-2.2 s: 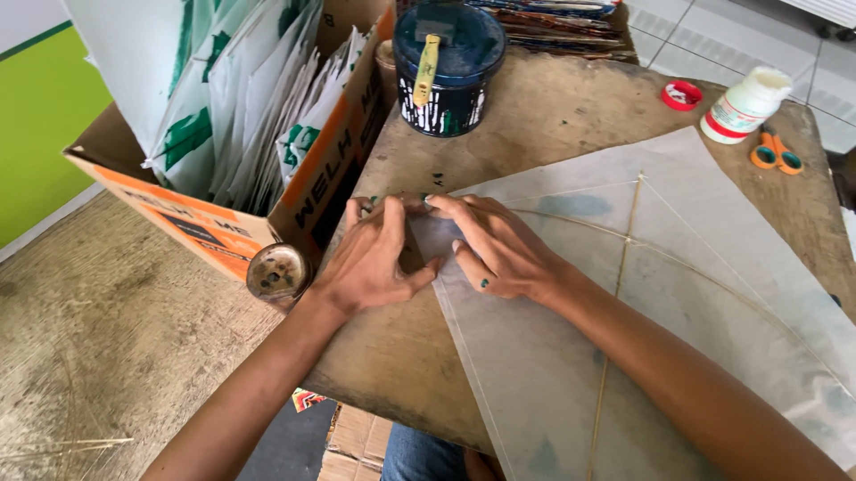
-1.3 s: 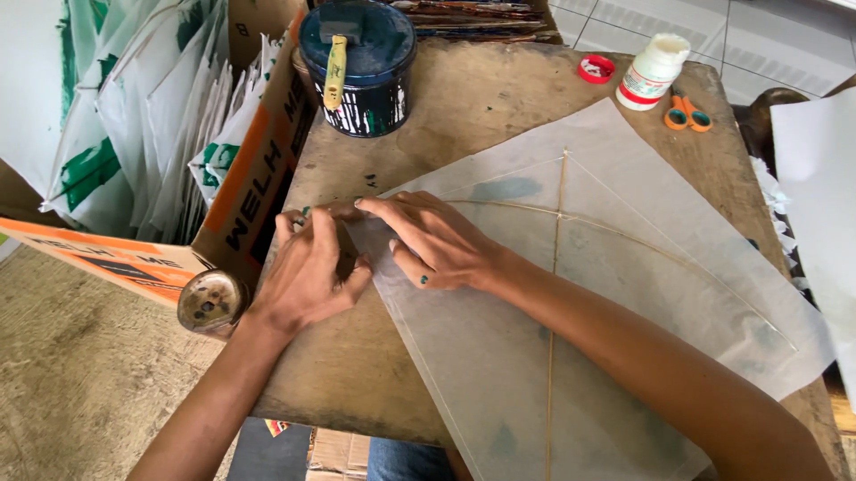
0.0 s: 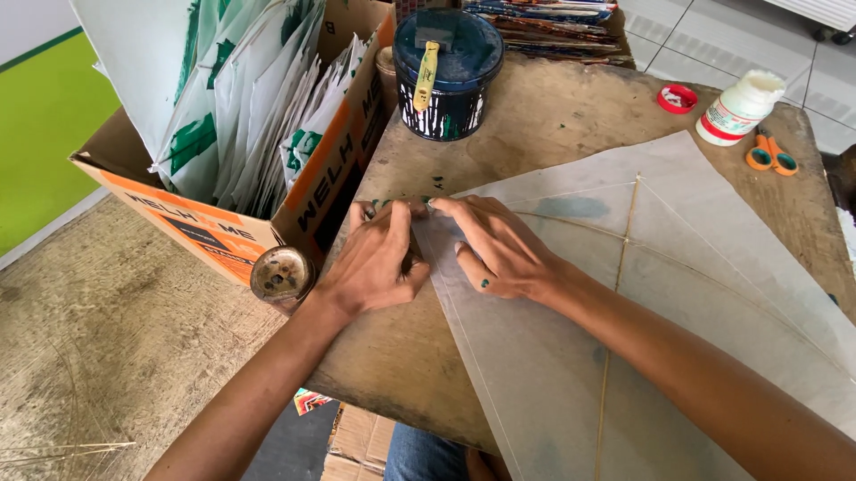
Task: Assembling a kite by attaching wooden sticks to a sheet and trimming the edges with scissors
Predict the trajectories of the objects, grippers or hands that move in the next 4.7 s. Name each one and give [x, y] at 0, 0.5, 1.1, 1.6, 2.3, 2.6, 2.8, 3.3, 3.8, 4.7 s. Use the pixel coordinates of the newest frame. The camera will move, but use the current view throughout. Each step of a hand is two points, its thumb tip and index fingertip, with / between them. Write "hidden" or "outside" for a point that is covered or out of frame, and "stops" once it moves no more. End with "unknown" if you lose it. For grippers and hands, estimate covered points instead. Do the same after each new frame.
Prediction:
translucent white kite sheet with bamboo frame: [614, 321] [614, 322] [613, 321] [613, 320] [614, 306] stops

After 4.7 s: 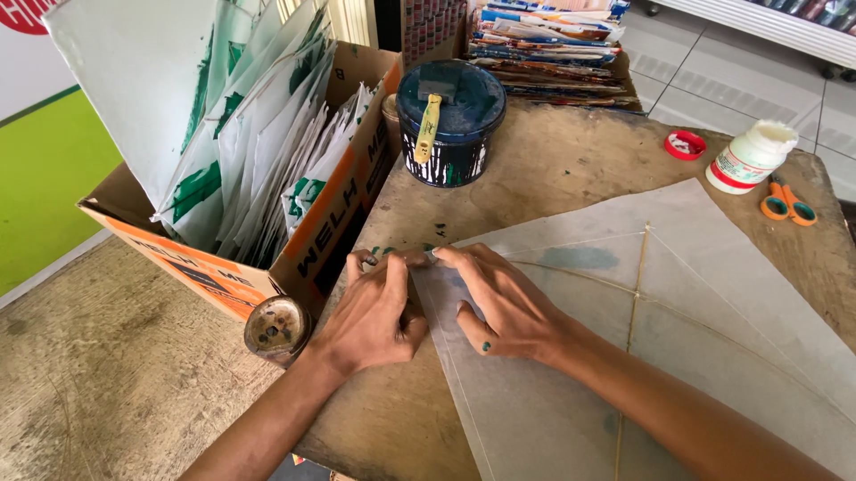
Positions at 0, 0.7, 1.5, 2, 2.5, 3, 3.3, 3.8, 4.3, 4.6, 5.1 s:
left hand: [406, 313]/[421, 270] [404, 322]/[411, 289] [407, 318]/[415, 288] [404, 316]/[412, 291] [410, 317]/[418, 289] [409, 317]/[419, 283] [408, 317]/[422, 280] [409, 319]/[422, 280] [408, 318]/[423, 279] [406, 320]/[414, 286] [408, 314]/[414, 287]

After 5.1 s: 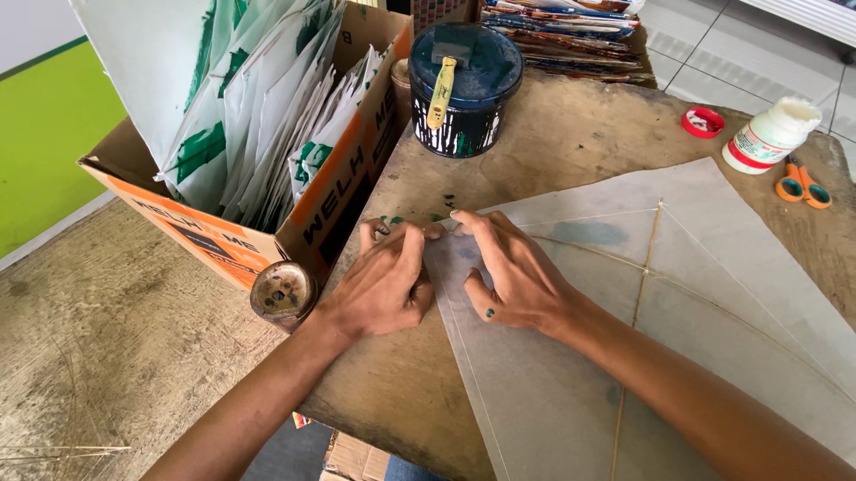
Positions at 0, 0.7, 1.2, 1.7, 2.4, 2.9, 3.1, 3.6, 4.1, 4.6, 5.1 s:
translucent white kite sheet with bamboo frame: [630, 345] [642, 356] [624, 366] [622, 361] [619, 354] [622, 358] [620, 356] [622, 355] [629, 362] [628, 368] [633, 371]
left hand: [417, 284]/[424, 257] [425, 290]/[428, 255] [580, 281]/[600, 264] [653, 265]/[658, 223] [633, 246]/[650, 225] [637, 247]/[657, 225] [636, 251]/[657, 224] [634, 262]/[656, 226] [652, 266]/[655, 251] [651, 293]/[656, 282] [639, 282]/[633, 279]
right hand: [475, 268]/[453, 217] [544, 222]/[556, 178] [698, 284]/[710, 240] [675, 284]/[696, 234] [676, 278]/[701, 207] [678, 282]/[702, 202] [679, 282]/[700, 204] [681, 282]/[708, 209] [708, 308]/[722, 237] [720, 323]/[737, 255] [711, 313]/[719, 251]

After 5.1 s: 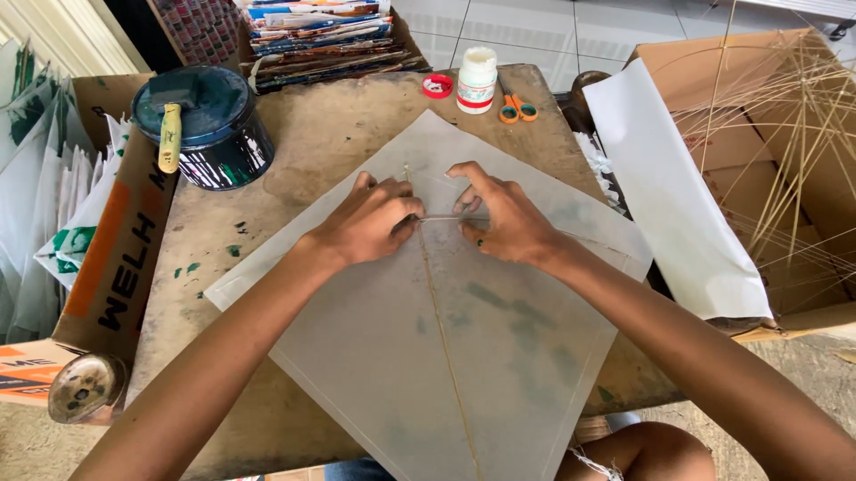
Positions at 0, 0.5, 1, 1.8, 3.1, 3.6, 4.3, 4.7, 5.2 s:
translucent white kite sheet with bamboo frame: [436, 297] [430, 297] [434, 292] [417, 302] [397, 306] [396, 305] [396, 305] [398, 304] [391, 293]
left hand: [414, 227]/[411, 227] [389, 236]/[383, 235] [383, 246]/[373, 236] [374, 241]/[370, 243] [506, 243]/[503, 194] [519, 243]/[518, 197] [519, 242]/[523, 198] [490, 222]/[490, 211] [493, 150]/[492, 141]
right hand: [464, 227]/[445, 179] [461, 229]/[443, 180] [466, 224]/[445, 180] [499, 211]/[482, 171] [554, 209]/[538, 178] [558, 210]/[533, 180] [558, 210]/[533, 176] [553, 207]/[535, 186] [544, 156]/[543, 146]

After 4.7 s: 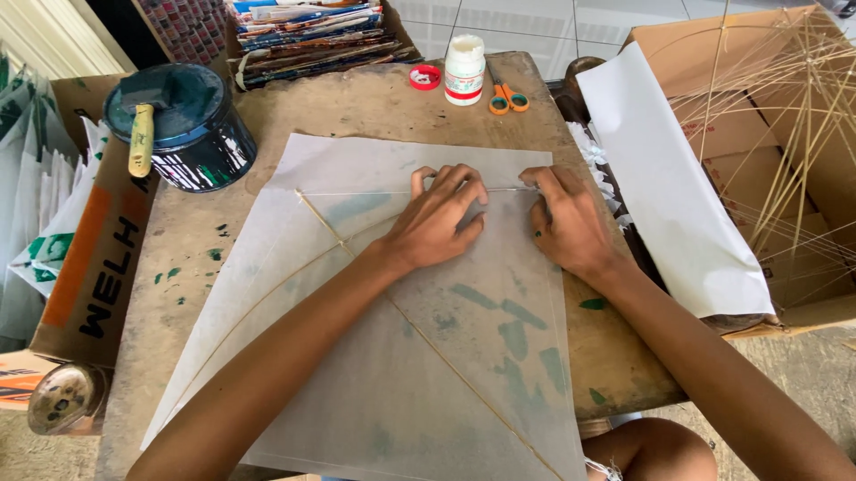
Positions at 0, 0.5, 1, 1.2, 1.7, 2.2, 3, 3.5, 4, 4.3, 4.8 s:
translucent white kite sheet with bamboo frame: [393, 302] [385, 291] [385, 291] [385, 291] [385, 291] [385, 291] [398, 296] [386, 298] [374, 308] [364, 315] [362, 320]
orange-handled scissors: [504, 94] [504, 94] [504, 93] [511, 90] [525, 87] [540, 124] [457, 139] [431, 165] [423, 169] [413, 176] [405, 182]
left hand: [479, 219]/[479, 207] [482, 143]/[482, 133] [500, 117]/[497, 113] [504, 110]/[501, 111] [513, 97]/[512, 102] [529, 128]/[544, 117] [406, 213]/[410, 209] [397, 214]/[404, 211] [378, 224]/[391, 220] [365, 232]/[379, 232] [360, 235]/[372, 236]
right hand: [545, 202]/[525, 180] [535, 148]/[534, 138] [519, 130]/[518, 102] [525, 107]/[521, 93] [530, 104]/[525, 87] [545, 119]/[551, 100] [453, 165]/[451, 126] [447, 194]/[435, 146] [434, 198]/[415, 148] [428, 208]/[406, 158] [419, 212]/[398, 164]

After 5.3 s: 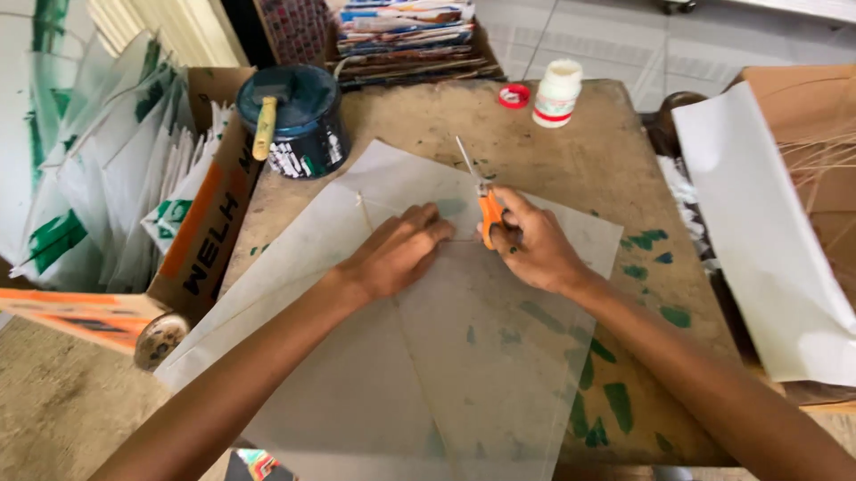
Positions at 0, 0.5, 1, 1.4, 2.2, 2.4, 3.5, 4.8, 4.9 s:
translucent white kite sheet with bamboo frame: [404, 323] [411, 329] [413, 328] [386, 337] [370, 332] [363, 334] [355, 325] [365, 332] [362, 333]
orange-handled scissors: [487, 199] [487, 201] [489, 201] [464, 212] [568, 187] [582, 195] [611, 184] [599, 187] [598, 189]
left hand: [435, 246]/[446, 242] [403, 252]/[417, 249] [387, 252]/[417, 245] [371, 264]/[401, 254] [499, 209]/[507, 206] [521, 215]/[523, 211] [530, 226]/[533, 214] stops
right hand: [490, 231]/[482, 191] [488, 229]/[482, 190] [486, 231]/[481, 194] [460, 242]/[452, 200] [557, 217]/[553, 184] [564, 220]/[561, 194] [597, 208]/[595, 177] [582, 210]/[580, 184] [583, 210]/[581, 184]

